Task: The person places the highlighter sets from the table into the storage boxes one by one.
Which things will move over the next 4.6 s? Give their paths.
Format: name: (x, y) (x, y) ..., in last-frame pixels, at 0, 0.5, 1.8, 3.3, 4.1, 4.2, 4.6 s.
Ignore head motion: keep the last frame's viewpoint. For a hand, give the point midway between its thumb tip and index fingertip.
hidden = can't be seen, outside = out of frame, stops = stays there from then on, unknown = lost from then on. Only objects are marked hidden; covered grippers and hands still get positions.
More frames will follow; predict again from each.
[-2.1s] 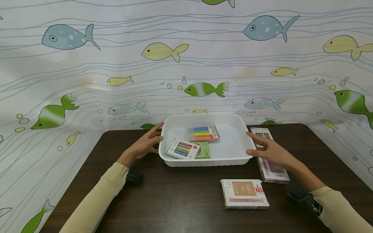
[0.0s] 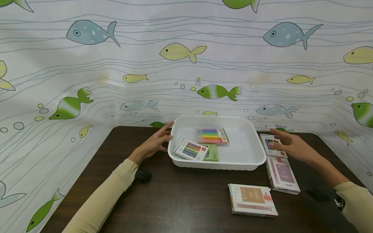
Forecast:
white box with multicolored pens pictured: (273, 146) (273, 146) (273, 144) (256, 124) (228, 131) (225, 132) (215, 135)
right hand: (270, 137) (271, 140) (274, 145) (257, 127) (229, 133) (225, 134) (216, 137)

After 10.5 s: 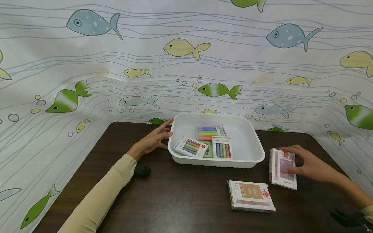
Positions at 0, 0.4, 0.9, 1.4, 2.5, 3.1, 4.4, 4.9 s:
highlighter box with purple label: (283, 169) (283, 170) (288, 170) (286, 164) (254, 136) (249, 142) (242, 148) (242, 148)
right hand: (280, 161) (284, 158) (289, 156) (286, 149) (260, 125) (253, 129) (249, 131) (253, 135)

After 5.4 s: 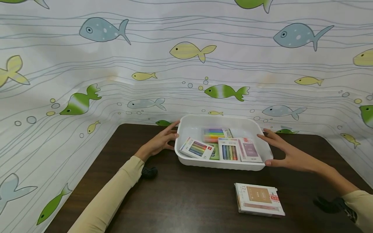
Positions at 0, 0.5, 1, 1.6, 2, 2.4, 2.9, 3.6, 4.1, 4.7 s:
right hand: (262, 150) (270, 156) (281, 160) (282, 174) (274, 181) (266, 188) (263, 197) (259, 201) (259, 198) (259, 194)

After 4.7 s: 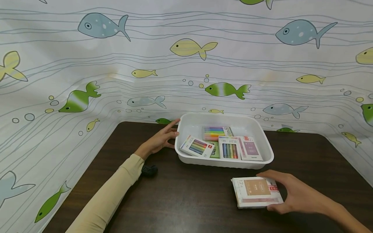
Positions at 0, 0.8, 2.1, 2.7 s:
highlighter box with orange-brown label: (258, 193) (252, 172) (235, 145) (220, 144)
right hand: (260, 192) (257, 174) (237, 146) (222, 145)

